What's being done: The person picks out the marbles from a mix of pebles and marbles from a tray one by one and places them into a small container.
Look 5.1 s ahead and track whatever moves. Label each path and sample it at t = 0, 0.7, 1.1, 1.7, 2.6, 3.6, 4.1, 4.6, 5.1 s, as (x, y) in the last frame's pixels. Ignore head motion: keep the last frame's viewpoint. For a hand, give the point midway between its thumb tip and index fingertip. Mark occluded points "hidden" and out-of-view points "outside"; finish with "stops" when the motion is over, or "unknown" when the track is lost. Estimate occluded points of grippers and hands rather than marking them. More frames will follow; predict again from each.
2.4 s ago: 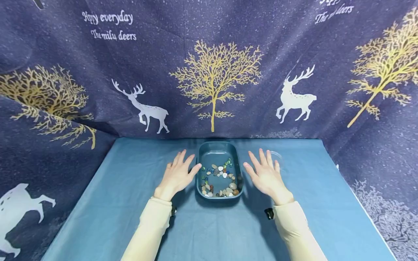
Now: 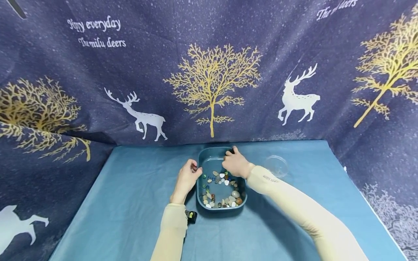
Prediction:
green glass marble: hidden hidden hidden (252, 156) (273, 165) (273, 166) hidden hidden hidden
right hand: (229, 171) (229, 171) (226, 171) (252, 158) (274, 166) (274, 166) (276, 158) (249, 158) (226, 165)

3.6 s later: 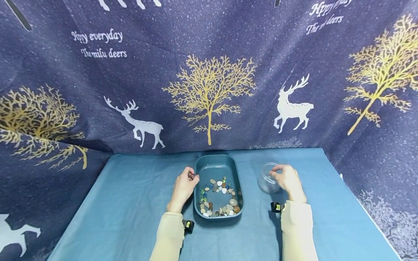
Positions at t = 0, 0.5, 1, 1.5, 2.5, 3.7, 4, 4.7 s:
yellow-green glass marble: (225, 178) (225, 178) (225, 178) (225, 178) (224, 178) (233, 167) (244, 164) (270, 165)
right hand: (271, 173) (273, 164) (246, 164) (223, 172) (221, 184) (233, 169) (244, 166) (272, 166)

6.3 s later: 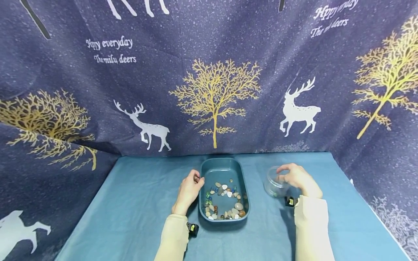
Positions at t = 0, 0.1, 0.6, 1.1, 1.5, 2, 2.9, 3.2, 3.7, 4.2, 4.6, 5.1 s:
teal glass marble: (208, 193) (208, 193) (208, 193) (208, 193) (208, 193) (208, 193) (207, 193) (209, 189) (213, 181) (225, 170) (249, 164) (272, 167)
right hand: (276, 177) (279, 173) (267, 163) (234, 173) (220, 188) (212, 191) (207, 194) (208, 196) (212, 183) (225, 174) (248, 166) (272, 169)

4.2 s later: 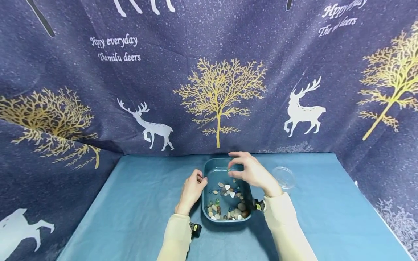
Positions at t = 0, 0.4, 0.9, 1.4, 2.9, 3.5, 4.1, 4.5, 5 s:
teal glass marble: (229, 170) (253, 164) (276, 167) (278, 171) (278, 180) hidden hidden hidden hidden
right hand: (229, 174) (252, 167) (276, 170) (279, 172) (279, 179) (279, 170) (248, 168) (234, 176) (222, 187)

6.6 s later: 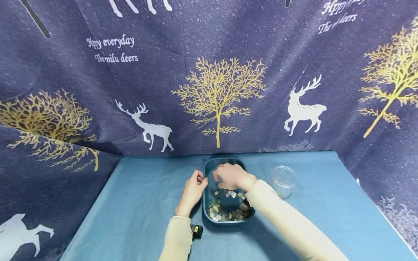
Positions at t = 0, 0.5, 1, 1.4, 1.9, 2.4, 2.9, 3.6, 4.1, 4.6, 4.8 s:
blue glass marble: (218, 182) (234, 171) (262, 165) (276, 166) (281, 175) (278, 175) (278, 177) (278, 178) hidden hidden hidden
right hand: (217, 186) (232, 175) (262, 166) (276, 167) (280, 176) (278, 177) (279, 178) (279, 177) (281, 174) (273, 158) (257, 161)

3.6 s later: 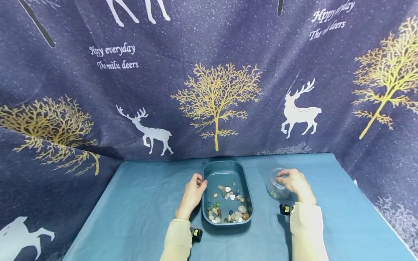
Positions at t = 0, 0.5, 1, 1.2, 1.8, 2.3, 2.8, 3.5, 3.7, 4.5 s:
dark teal glass marble: (238, 190) (238, 190) (238, 190) (238, 190) (238, 190) (238, 190) (238, 190) (235, 185) (235, 184) (244, 176)
right hand: (277, 179) (278, 175) (270, 160) (255, 163) (230, 181) (234, 187) (237, 190) (239, 192) (238, 193) (244, 179)

